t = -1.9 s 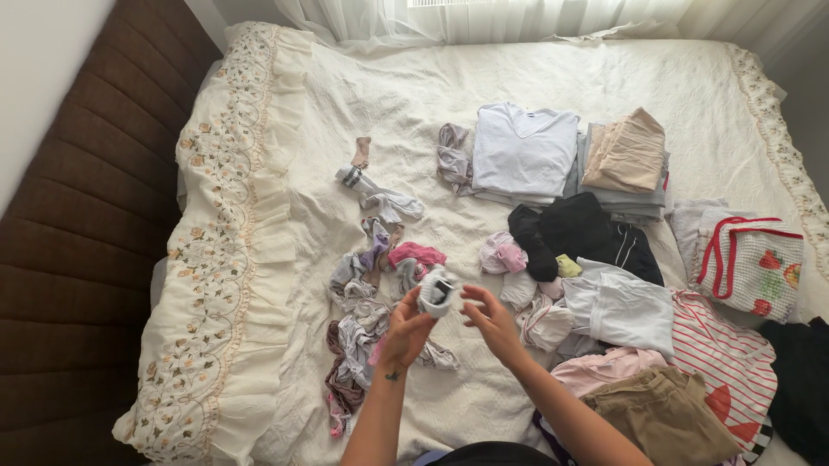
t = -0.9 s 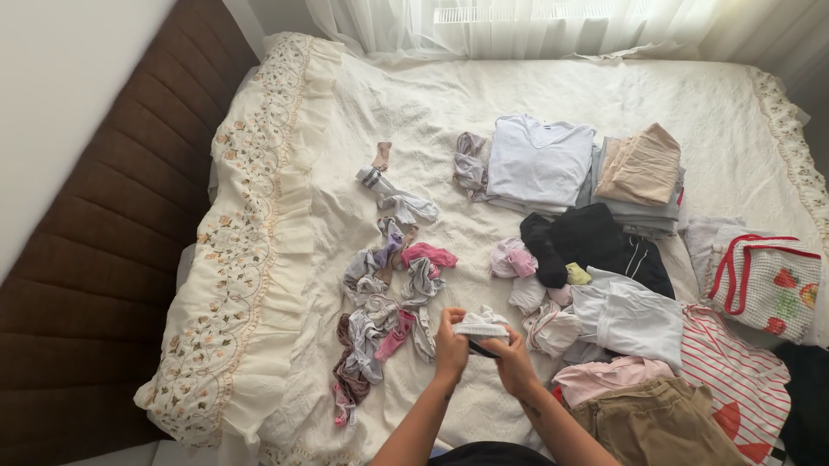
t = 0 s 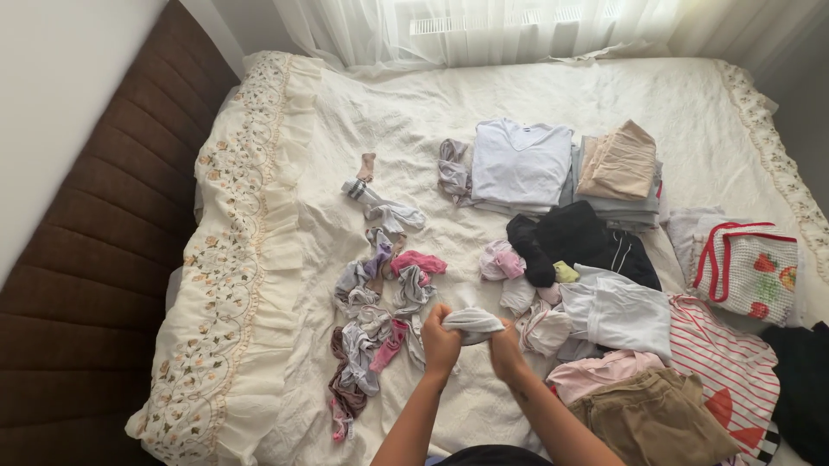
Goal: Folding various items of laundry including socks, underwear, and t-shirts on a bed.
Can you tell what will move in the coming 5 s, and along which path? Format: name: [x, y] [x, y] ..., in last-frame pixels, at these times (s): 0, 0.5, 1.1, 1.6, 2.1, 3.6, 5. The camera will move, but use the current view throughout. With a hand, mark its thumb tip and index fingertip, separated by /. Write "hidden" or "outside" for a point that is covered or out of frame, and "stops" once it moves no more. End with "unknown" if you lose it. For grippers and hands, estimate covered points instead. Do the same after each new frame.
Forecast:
white sock with black stripes: [473, 324] [474, 328] [486, 331] [467, 311] [488, 319] [490, 329] [521, 403]
white sock with grey stripes: [383, 210] [383, 210] [383, 210] [383, 210] [383, 210] [407, 196] [511, 373]
left hand: [460, 324]/[459, 319] [456, 329]/[474, 325] [507, 309]/[514, 307] [402, 269]/[410, 274] [409, 256]/[409, 258] [412, 212]/[409, 203] [498, 374]/[493, 373]
right hand: [483, 320]/[475, 320] [487, 314]/[479, 304] [517, 331]/[486, 319] [521, 319]/[508, 320] [523, 332]/[529, 327] [510, 355]/[511, 351] [521, 370]/[518, 358]

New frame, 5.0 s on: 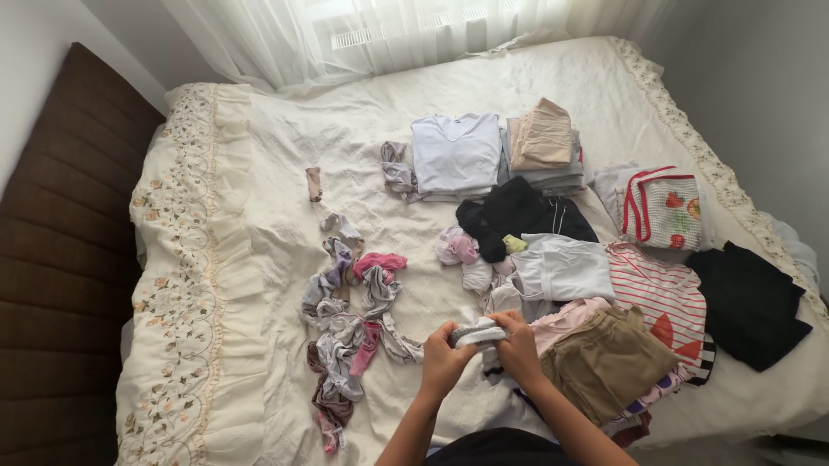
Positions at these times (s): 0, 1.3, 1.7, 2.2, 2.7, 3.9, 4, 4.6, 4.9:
white sock with black stripes: [494, 362] [473, 358] [487, 334] [483, 411] [524, 359] [493, 342] [487, 338] [489, 332] [492, 304]
white sock with grey stripes: [478, 334] [462, 316] [480, 319] [481, 357] [459, 311] [475, 316] [470, 315] [458, 305] [448, 319]
left hand: [469, 340]/[464, 340] [451, 306]/[443, 294] [468, 330]/[476, 323] [469, 316]/[475, 320] [406, 293]/[412, 294] [465, 325]/[468, 297] [459, 321]/[464, 304] [429, 313]/[432, 300] [446, 317]/[442, 308]
right hand: [488, 332]/[485, 322] [472, 323]/[467, 318] [487, 304]/[482, 296] [486, 356]/[473, 346] [512, 297]/[505, 307] [478, 315]/[480, 300] [478, 316]/[476, 301] [486, 297]/[497, 287] [532, 269]/[528, 275]

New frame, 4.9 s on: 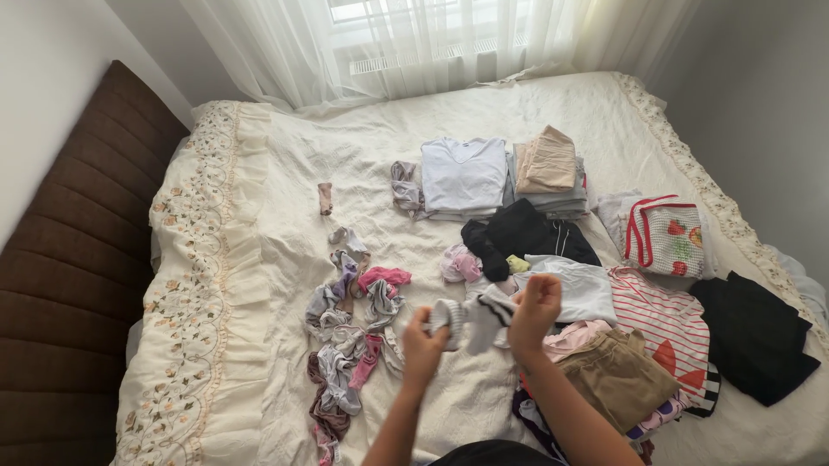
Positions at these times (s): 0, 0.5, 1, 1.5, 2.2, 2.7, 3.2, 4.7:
white sock with black stripes: [491, 312] [468, 311] [459, 324] [467, 346] [461, 358] [482, 356] [455, 318] [449, 240]
white sock with grey stripes: [447, 322] [459, 315] [456, 326] [467, 346] [461, 358] [482, 356] [455, 318] [449, 240]
light pink sock ball: [468, 265] [468, 265] [468, 265] [468, 265] [468, 265] [468, 265] [468, 265] [459, 226]
left hand: [446, 324]/[442, 314] [465, 322]/[466, 316] [459, 330]/[457, 330] [449, 326]/[471, 323] [449, 323]/[468, 321] [490, 355]/[484, 331] [434, 321]/[426, 316] [412, 385]/[410, 380]
right hand: [530, 278]/[526, 284] [473, 314]/[477, 291] [460, 333]/[462, 323] [478, 318]/[466, 319] [487, 306]/[473, 314] [494, 305]/[491, 305] [457, 328]/[457, 324] [466, 240]/[469, 229]

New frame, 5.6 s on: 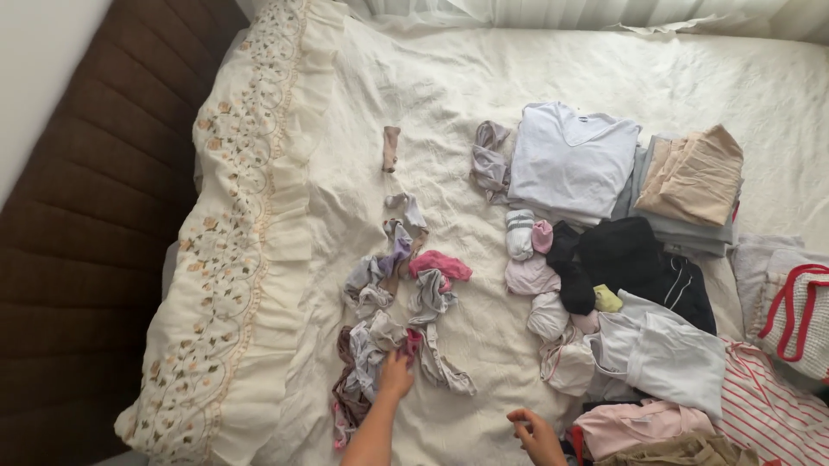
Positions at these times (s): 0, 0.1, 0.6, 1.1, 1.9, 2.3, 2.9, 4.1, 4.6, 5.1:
white underwear with pink trim: [383, 330] [383, 330] [383, 330] [371, 335] [501, 389] [531, 417] [563, 451] outside [558, 452] [564, 456]
left hand: [411, 375]/[406, 354] [414, 388]/[407, 363] [376, 402]/[375, 391] [384, 358]/[382, 343] [489, 372]/[492, 358] [487, 385]/[513, 386] [529, 426]/[522, 414] outside [447, 433]/[421, 437] [478, 465]/[462, 454]
right hand: [514, 424]/[508, 417] [510, 420]/[505, 414] [502, 448]/[498, 443] [512, 462]/[508, 456] [509, 366]/[515, 343] [567, 391]/[562, 377] [624, 412]/[607, 413] [647, 441]/[640, 437] outside/[658, 463] [646, 463]/[643, 457]

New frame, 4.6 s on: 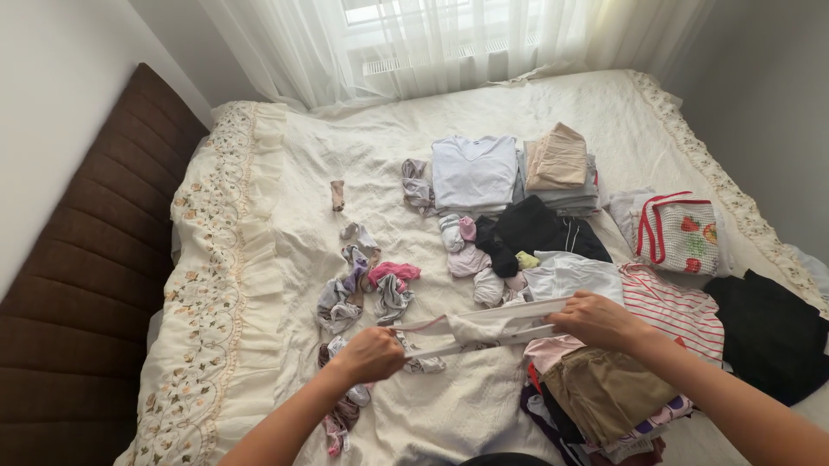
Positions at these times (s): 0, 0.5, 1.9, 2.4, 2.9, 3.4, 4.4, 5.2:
white underwear with pink trim: [482, 329] [478, 318] [451, 307] [460, 361] [514, 316] [517, 317] stops
dark pink ankle sock: [374, 354] [374, 354] [374, 354] [374, 354] [374, 354] [374, 354] [368, 325] [375, 328]
left hand: [404, 355]/[383, 364] [425, 358]/[412, 356] [436, 320]/[440, 303] [442, 351]/[454, 331] [428, 402]/[432, 388] [419, 404]/[421, 397] [390, 342]/[380, 329] [380, 327]/[379, 321]
right hand: [561, 326]/[559, 322] [543, 314]/[542, 313] [459, 359]/[458, 347] [456, 347]/[450, 341] [513, 307]/[513, 310] [505, 350]/[504, 328] [450, 340]/[447, 336] [455, 350]/[452, 347]

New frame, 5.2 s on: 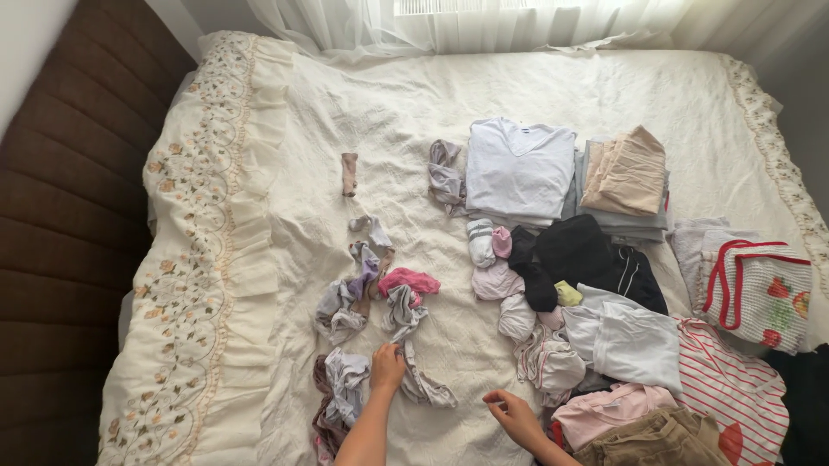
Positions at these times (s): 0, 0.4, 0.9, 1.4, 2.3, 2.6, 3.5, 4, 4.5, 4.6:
dark pink ankle sock: [396, 365] [401, 370] [401, 370] [416, 371] [400, 409] stops
light grey sock: [402, 325] [386, 334] [382, 344] [411, 350] [411, 350] [411, 350] hidden hidden hidden hidden
pale lavender underwear: [345, 382] [345, 382] [345, 382] [345, 382] [354, 374] [346, 382] [450, 384] [488, 440] [503, 442] [501, 438]
brown and mauve underwear: [328, 417] [328, 417] [328, 417] [328, 417] [328, 417] [327, 401] [460, 445] outside outside outside
left hand: [399, 353]/[398, 344] [380, 355]/[380, 345] [377, 370]/[377, 358] [436, 398]/[430, 376] [373, 398]/[368, 391] [370, 410]/[362, 402] [397, 390]/[402, 373] [502, 447]/[494, 407] outside/[437, 463] outside/[434, 464]
right hand: [489, 405]/[486, 399] [492, 418]/[488, 412] [502, 447]/[497, 440] [511, 459]/[506, 451] [510, 460]/[506, 452] [510, 459]/[507, 452] [503, 387]/[499, 371] [502, 417]/[505, 412] [547, 460]/[562, 446] [552, 450]/[554, 429]

